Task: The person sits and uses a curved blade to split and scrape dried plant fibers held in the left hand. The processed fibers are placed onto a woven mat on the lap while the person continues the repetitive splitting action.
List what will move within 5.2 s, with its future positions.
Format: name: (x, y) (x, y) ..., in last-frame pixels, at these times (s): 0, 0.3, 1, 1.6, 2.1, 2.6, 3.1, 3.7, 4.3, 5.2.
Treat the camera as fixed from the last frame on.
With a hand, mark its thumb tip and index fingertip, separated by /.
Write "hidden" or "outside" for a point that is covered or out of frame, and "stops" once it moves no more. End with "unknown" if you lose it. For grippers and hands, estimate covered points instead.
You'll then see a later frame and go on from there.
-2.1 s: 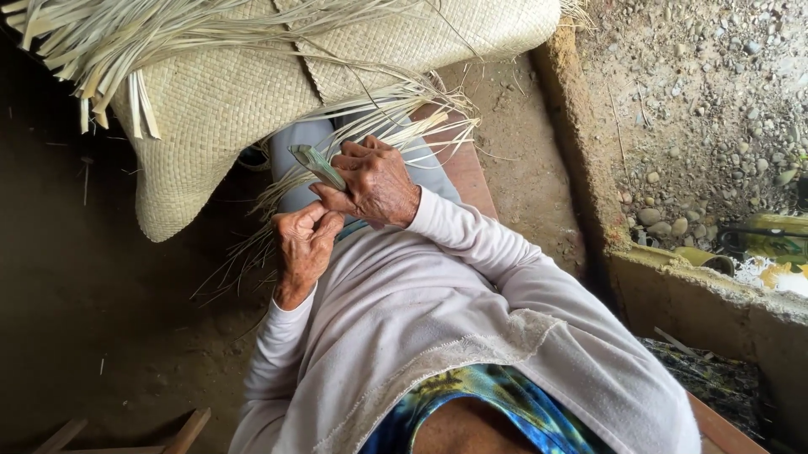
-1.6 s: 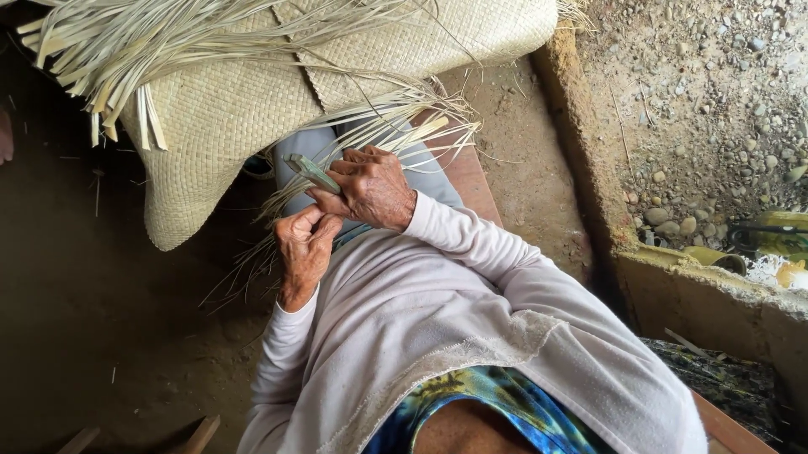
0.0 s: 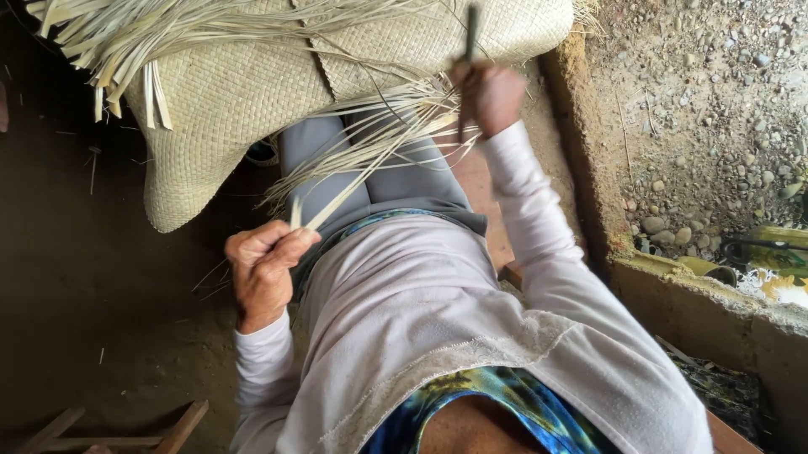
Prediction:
green and reddish scraping blade: (467, 69) (449, 89) (386, 156) (401, 143) (436, 109) (537, 58) (625, 56) (305, 200) (384, 117) (345, 170)
small bunch of dried fiber strips: (347, 192) (301, 171) (342, 168) (353, 170) (346, 180) (303, 176) (302, 197) (289, 216) (349, 201) (321, 192)
left hand: (308, 231)/(305, 239) (280, 212)/(285, 223) (338, 185)/(345, 194) (346, 192)/(351, 202) (324, 216)/(328, 225) (270, 238)/(273, 252) (280, 234)/(261, 256) (311, 227)/(310, 245) (330, 239)/(330, 259) (325, 187)/(327, 192)

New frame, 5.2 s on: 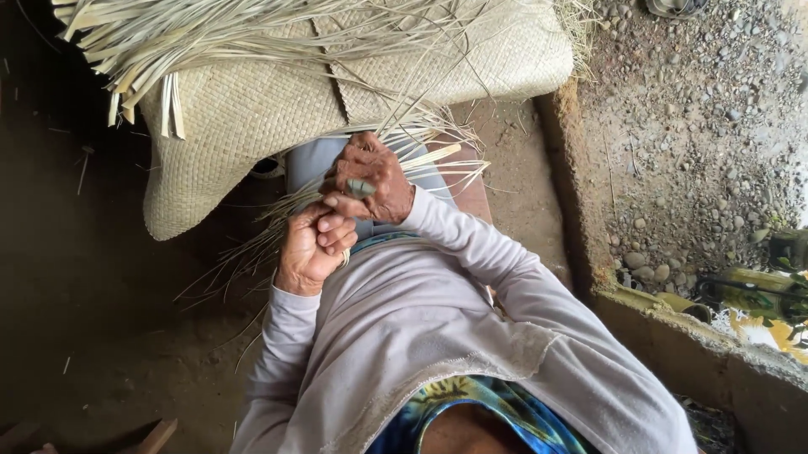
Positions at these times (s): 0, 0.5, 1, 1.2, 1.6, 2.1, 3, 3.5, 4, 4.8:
green and reddish scraping blade: (359, 189) (356, 117) (394, 105) (347, 187) (344, 190) (372, 89) (388, 221) (476, 66) outside (328, 203)
small bunch of dried fiber strips: (331, 208) (339, 182) (351, 169) (331, 210) (326, 212) (333, 186) (358, 209) (395, 166) (424, 158) (320, 231)
left hand: (333, 204)/(334, 209) (336, 206)/(345, 210) (337, 211)/(346, 218) (333, 208)/(333, 214) (327, 212)/(323, 231) (313, 241)/(320, 253) (367, 202)/(363, 220) (357, 227)/(364, 244) (319, 267)/(324, 287) (326, 234)/(323, 256)
right hand: (325, 203)/(344, 198) (335, 116)/(355, 115) (402, 81)/(375, 83) (318, 208)/(333, 199) (316, 207)/(342, 202) (353, 85)/(364, 71) (360, 207)/(374, 200) (472, 53)/(466, 57) outside (305, 227)/(328, 206)

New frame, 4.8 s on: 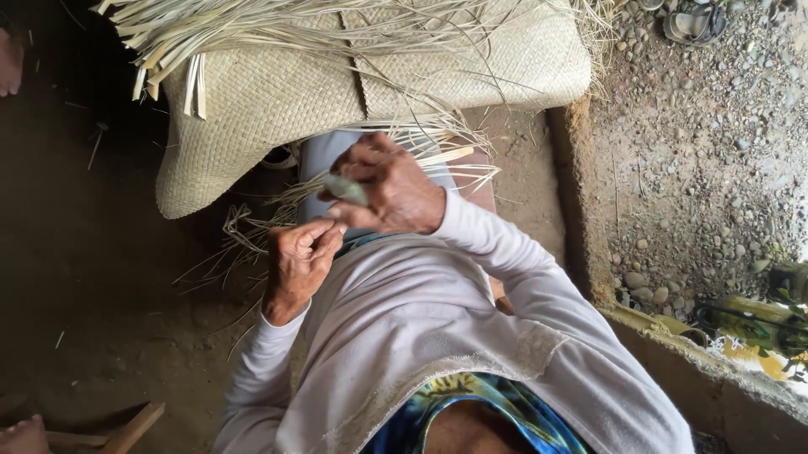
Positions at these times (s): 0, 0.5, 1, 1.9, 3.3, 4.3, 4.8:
green and reddish scraping blade: (348, 192) (387, 101) (567, 40) (335, 236) (525, 149) (388, 161) (471, 68)
small bunch of dried fiber strips: (336, 219) (359, 186) (397, 174) (320, 248) (431, 162) (369, 191) (376, 161)
left hand: (340, 224)/(335, 246) (341, 236)/(332, 257) (289, 272)/(293, 276) (301, 245)/(315, 244) (392, 185)/(386, 195) (373, 195)/(370, 215) (311, 223)/(312, 220)
right hand: (325, 213)/(347, 195) (372, 94)/(395, 109) outside/(574, 37) (298, 232)/(315, 225) (502, 137)/(509, 145) (371, 162)/(392, 174) (459, 58)/(466, 81)

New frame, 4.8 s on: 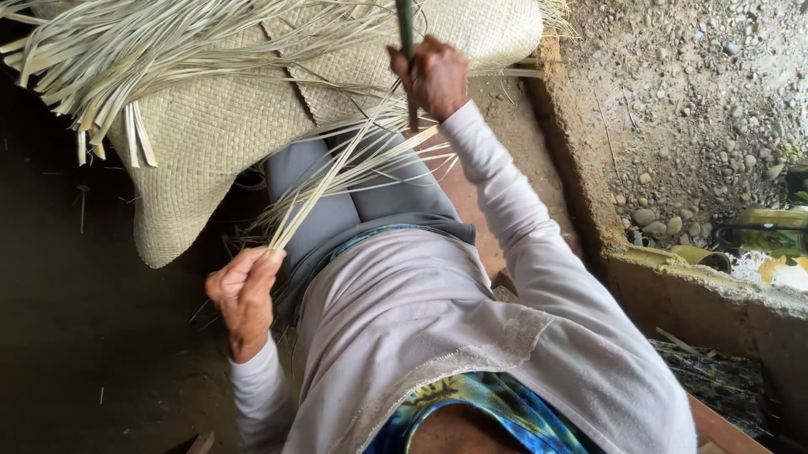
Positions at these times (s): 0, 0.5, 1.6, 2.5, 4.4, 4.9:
green and reddish scraping blade: (408, 53) hidden (581, 68) (468, 98) hidden (336, 209)
small bunch of dried fiber strips: (331, 174) (246, 207) (606, 67) (493, 27) hidden hidden
small bunch of dried fiber strips: hidden hidden hidden hidden (366, 209) (414, 178)
left hand: (278, 254)/(278, 250) (182, 298)/(175, 293) (253, 221)/(263, 233) (199, 219)/(208, 231) (331, 224)/(323, 243) (337, 218)/(340, 230)

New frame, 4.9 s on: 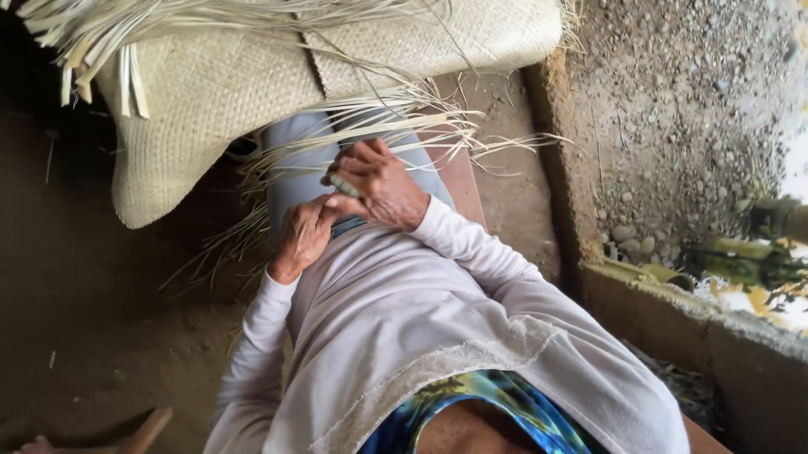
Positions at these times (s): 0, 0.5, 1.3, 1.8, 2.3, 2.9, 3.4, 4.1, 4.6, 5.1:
green and reddish scraping blade: (343, 184) (347, 191) (530, 78) (384, 138) (298, 192) (350, 112) (533, 83) (294, 222) (379, 111) (402, 114)
small bunch of dried fiber strips: (423, 164) (436, 145) (367, 155) (323, 170) (295, 204) (323, 182) (338, 170) (280, 232) (296, 204) (205, 118)
left hand: (338, 196)/(337, 209) (333, 194)/(329, 215) (237, 210)/(233, 229) (282, 182)/(281, 192) (318, 204)/(312, 221) (313, 212)/(313, 240) (145, 272)/(154, 302) (294, 233)/(289, 254) (249, 276)/(255, 292) outside/(14, 294)
right hand: (324, 204)/(337, 189) (322, 204)/(352, 194) (518, 57)/(517, 80) (359, 150)/(374, 139) (292, 200)/(327, 195) (332, 120)/(360, 130) (524, 56)/(525, 90) (279, 238)/(307, 225) (360, 98)/(377, 126) (383, 103)/(403, 128)

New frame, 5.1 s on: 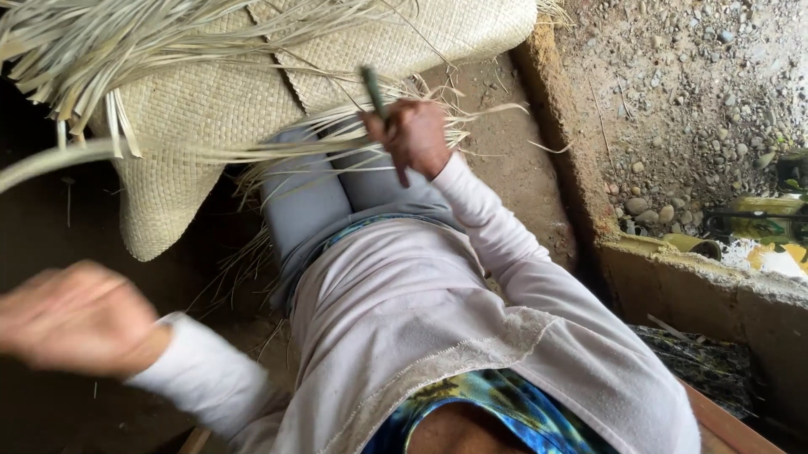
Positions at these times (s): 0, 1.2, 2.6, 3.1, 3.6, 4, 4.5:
green and reddish scraping blade: (384, 120) (316, 185) (491, 154) (347, 208) (319, 187) (435, 83) (409, 135)
small bunch of dried fiber strips: (189, 151) (262, 174) (282, 189) (275, 186) (288, 185) (281, 232) (281, 217)
left hand: outside/(34, 339) (329, 209)/(323, 232) (279, 215)/(286, 223) (290, 216)/(297, 223) (306, 219)/(309, 233) (261, 266)/(249, 283) (292, 255)/(281, 287)
right hand: (364, 111)/(387, 133) (307, 195)/(337, 197) (330, 216)/(327, 189) (311, 230)/(294, 202) (292, 200)/(314, 199) (424, 65)/(433, 85) (441, 176)/(415, 112)

